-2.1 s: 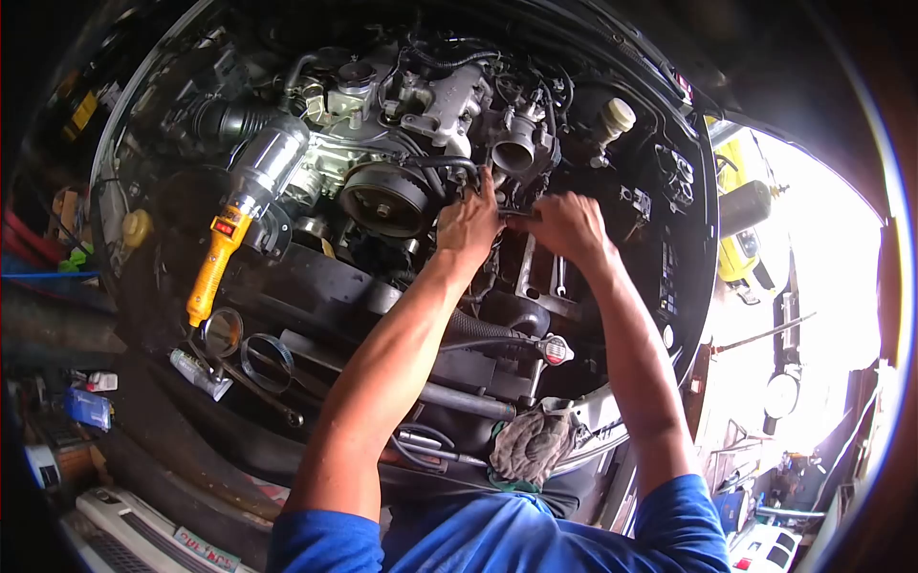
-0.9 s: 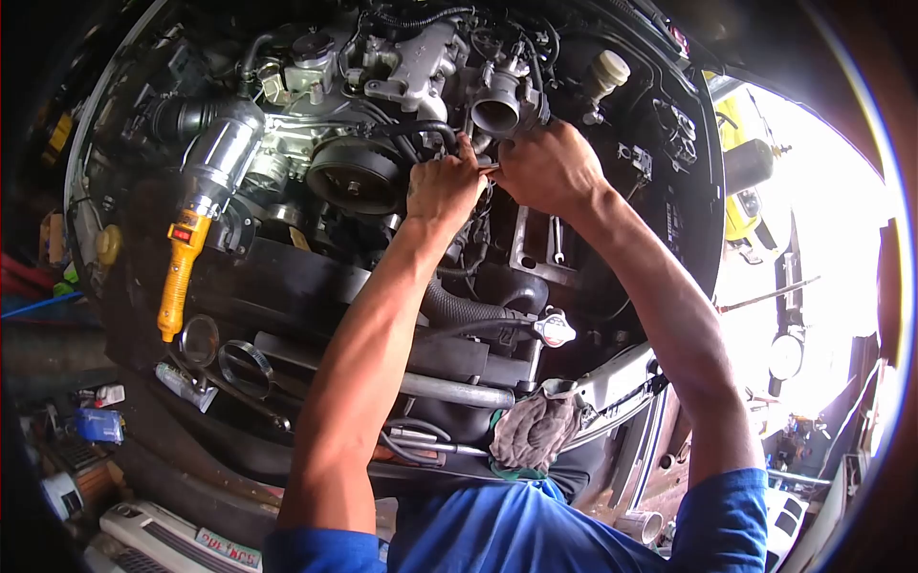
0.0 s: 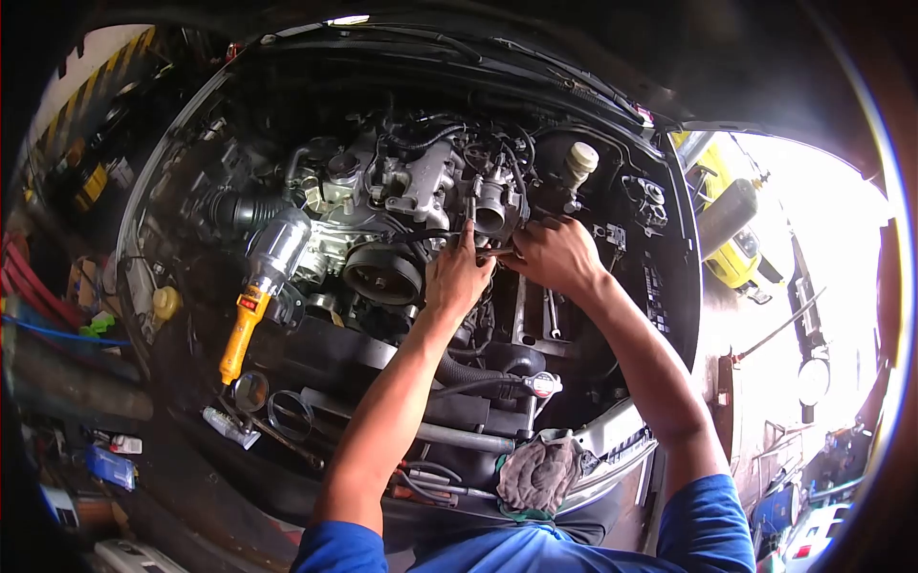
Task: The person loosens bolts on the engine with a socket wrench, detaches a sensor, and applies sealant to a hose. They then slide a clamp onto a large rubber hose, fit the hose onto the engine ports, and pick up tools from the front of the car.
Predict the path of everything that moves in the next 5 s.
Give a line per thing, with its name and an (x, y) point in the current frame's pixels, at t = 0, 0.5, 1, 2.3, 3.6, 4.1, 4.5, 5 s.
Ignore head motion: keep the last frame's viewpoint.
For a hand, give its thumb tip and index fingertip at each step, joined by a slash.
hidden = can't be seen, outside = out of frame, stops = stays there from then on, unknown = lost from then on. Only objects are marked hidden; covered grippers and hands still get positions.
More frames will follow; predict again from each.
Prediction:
chrome socket wrench with extension: (491, 252) (489, 256) (492, 263) (483, 244) (522, 264) (505, 273) (520, 259) (517, 268)
left hand: (491, 257)/(463, 220) (475, 232)/(470, 218) (471, 218)/(482, 227) (460, 214)/(480, 220) (506, 228)/(523, 239) (506, 232)/(516, 242) (500, 227)/(529, 232) (506, 227)/(517, 239)
right hand: (502, 260)/(527, 244) (500, 266)/(527, 262) (489, 273)/(515, 287) (505, 246)/(516, 248) (533, 279)/(559, 284) (504, 286)/(506, 299) (540, 255)/(561, 258) (528, 282)/(555, 294)

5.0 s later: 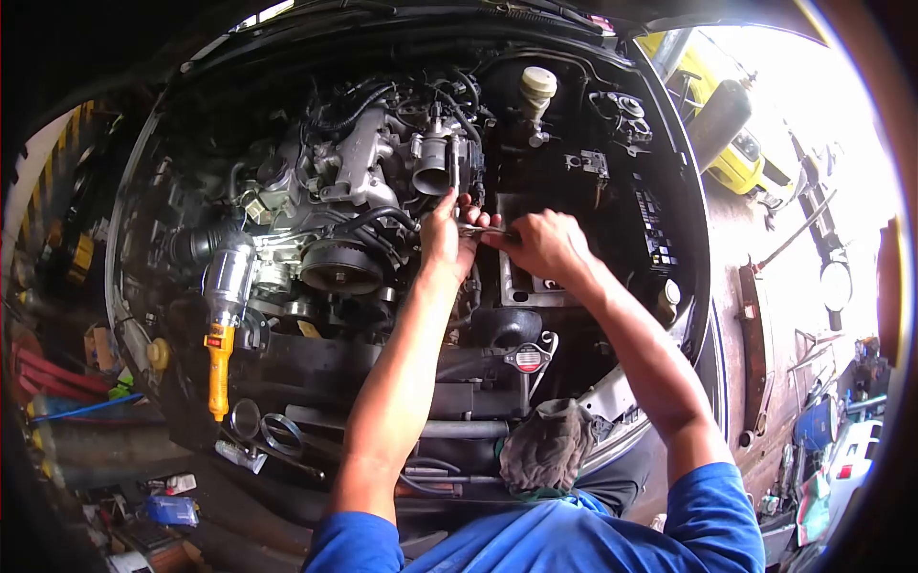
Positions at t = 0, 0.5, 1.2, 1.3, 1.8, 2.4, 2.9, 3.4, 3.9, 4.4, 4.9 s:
chrome socket wrench with extension: (475, 229) (474, 229) (478, 219) (477, 222) (477, 248) (471, 247) (469, 239) (470, 242) (445, 250) (426, 242) (435, 249)
left hand: (451, 186)/(467, 196) (453, 185)/(464, 194) (450, 183)/(458, 191) (451, 183)/(460, 194) (455, 214)/(472, 219) (454, 209)/(470, 216) (449, 208)/(466, 210) (450, 208)/(466, 219) (420, 220)/(442, 223) (409, 223)/(422, 253) (417, 225)/(407, 241)
right hand: (489, 243)/(528, 249) (483, 234)/(525, 238) (484, 225)/(523, 216) (485, 225)/(522, 219) (497, 262)/(532, 261) (482, 261)/(507, 264) (486, 242)/(507, 246) (479, 251)/(514, 253) (458, 259)/(501, 254) (431, 252)/(475, 252) (434, 257)/(467, 265)

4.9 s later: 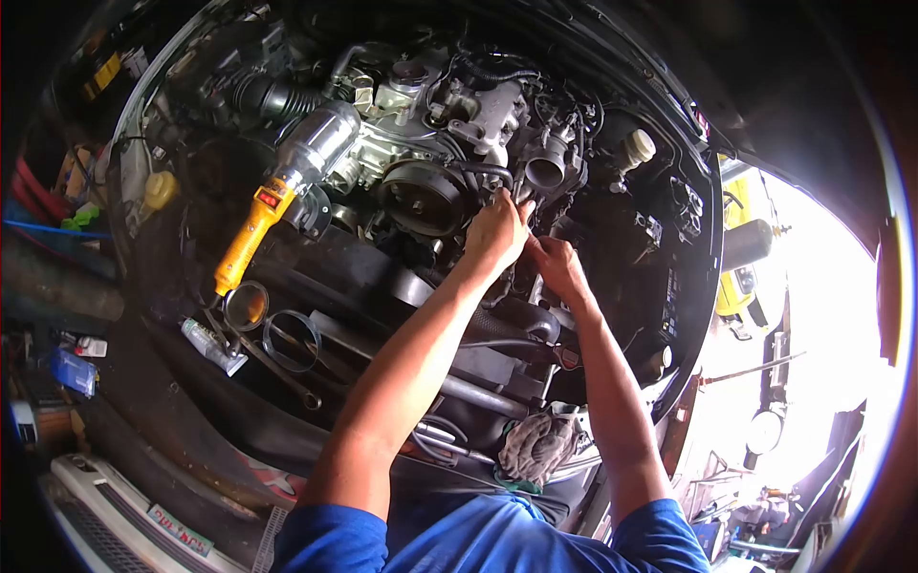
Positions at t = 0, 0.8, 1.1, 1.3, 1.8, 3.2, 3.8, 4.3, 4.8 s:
chrome socket wrench with extension: (526, 229) (530, 224) (527, 207) (526, 213) (537, 220) (538, 223) (533, 227) (529, 230) (538, 224)
left hand: (531, 201)/(505, 209) (527, 238)/(507, 213) (526, 226)/(513, 211) (519, 225)/(507, 214) (518, 228)/(506, 215) (522, 229)/(509, 209) (513, 226)/(509, 202) (510, 226)/(506, 205) (524, 230)/(508, 214)
right hand: (525, 235)/(537, 256) (538, 232)/(568, 234) (539, 211)/(552, 209) (533, 223)/(554, 211) (540, 230)/(572, 224) (546, 236)/(572, 234) (533, 242)/(555, 252) (524, 241)/(541, 257) (543, 233)/(567, 225)

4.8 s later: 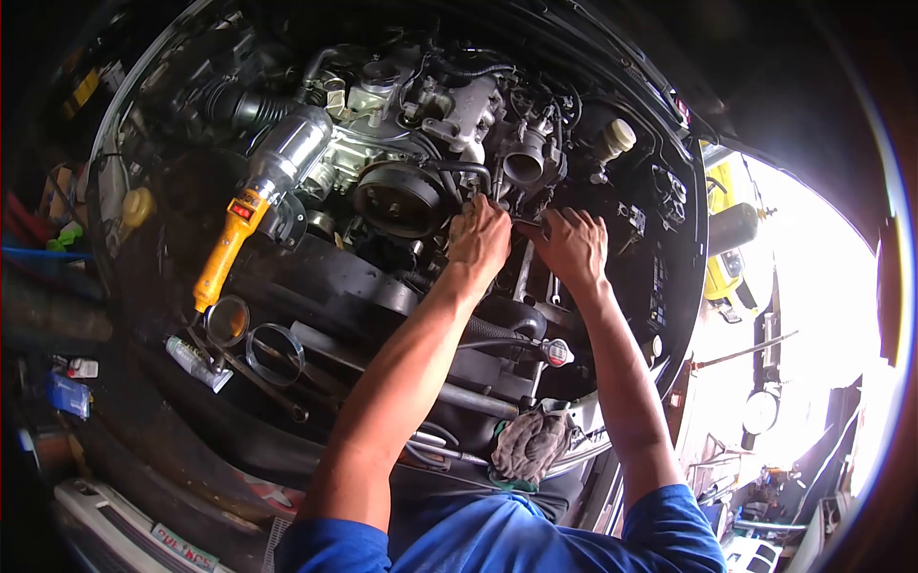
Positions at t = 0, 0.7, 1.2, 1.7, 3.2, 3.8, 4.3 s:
chrome socket wrench with extension: (518, 221) (513, 211) (511, 212) (511, 211) (516, 214) (538, 204) (543, 207)
left hand: (504, 227)/(487, 212) (511, 218)/(490, 212) (510, 218)/(486, 216) (500, 217)/(493, 218) (507, 215)/(486, 208) (538, 213)/(505, 180) (549, 179)/(520, 181)
right hand: (524, 229)/(548, 219) (535, 216)/(540, 216) (540, 213)/(547, 213) (542, 212)/(548, 214) (529, 228)/(555, 218) (555, 218)/(585, 211) (546, 218)/(556, 238)

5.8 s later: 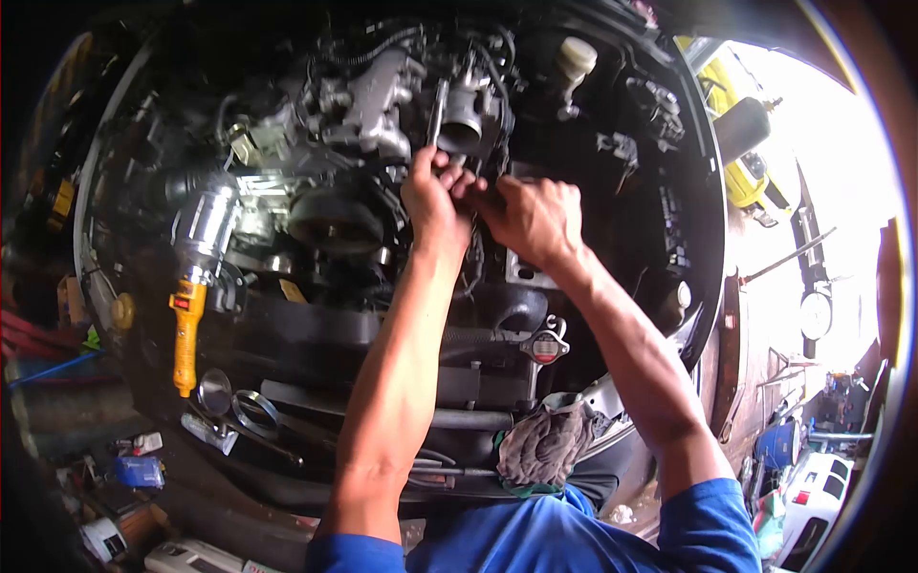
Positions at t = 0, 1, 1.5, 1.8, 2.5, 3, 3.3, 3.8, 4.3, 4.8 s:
chrome socket wrench with extension: (462, 182) (512, 201) (491, 182) (492, 204) (516, 198) (511, 199) (511, 214) (498, 214) stops
left hand: (431, 144)/(440, 162) (494, 147)/(506, 170) (516, 163)/(494, 182) (491, 159)/(504, 170) (484, 145)/(494, 164) (480, 145)/(496, 165) (486, 164)/(504, 179) (481, 169)/(497, 185) (464, 168)/(488, 181) (473, 169)/(483, 180)
right hand: (472, 194)/(509, 208) (517, 219)/(542, 227) (481, 230)/(466, 236) (487, 225)/(493, 227) (523, 210)/(556, 219) (517, 211)/(548, 224) (525, 232)/(556, 242) (509, 231)/(526, 248) (524, 213)/(532, 218) (509, 221)/(543, 225)

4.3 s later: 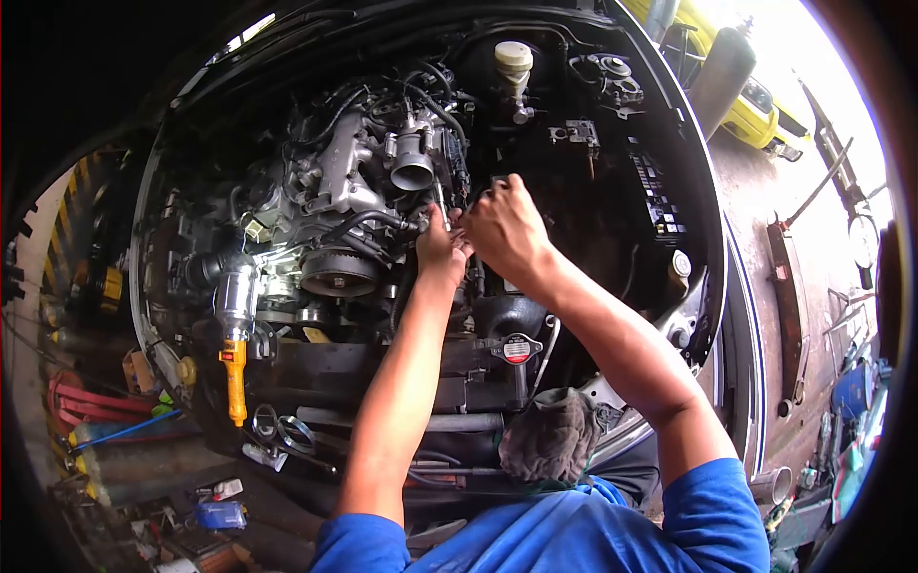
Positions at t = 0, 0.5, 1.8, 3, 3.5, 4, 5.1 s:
chrome socket wrench with extension: (455, 232) (459, 235) (412, 240) (413, 233) (411, 235) (422, 233) (406, 231)
left hand: (426, 203)/(453, 207) (435, 202)/(445, 209) (391, 222)/(402, 237) (397, 221)/(419, 242) (392, 216)/(421, 237) (418, 223)/(422, 243) (396, 219)/(404, 235)
right hand: (475, 230)/(486, 232) (465, 241)/(502, 235) (414, 251)/(454, 240) (419, 242)/(447, 225) (414, 239)/(445, 223) (423, 245)/(456, 235) (417, 242)/(454, 231)

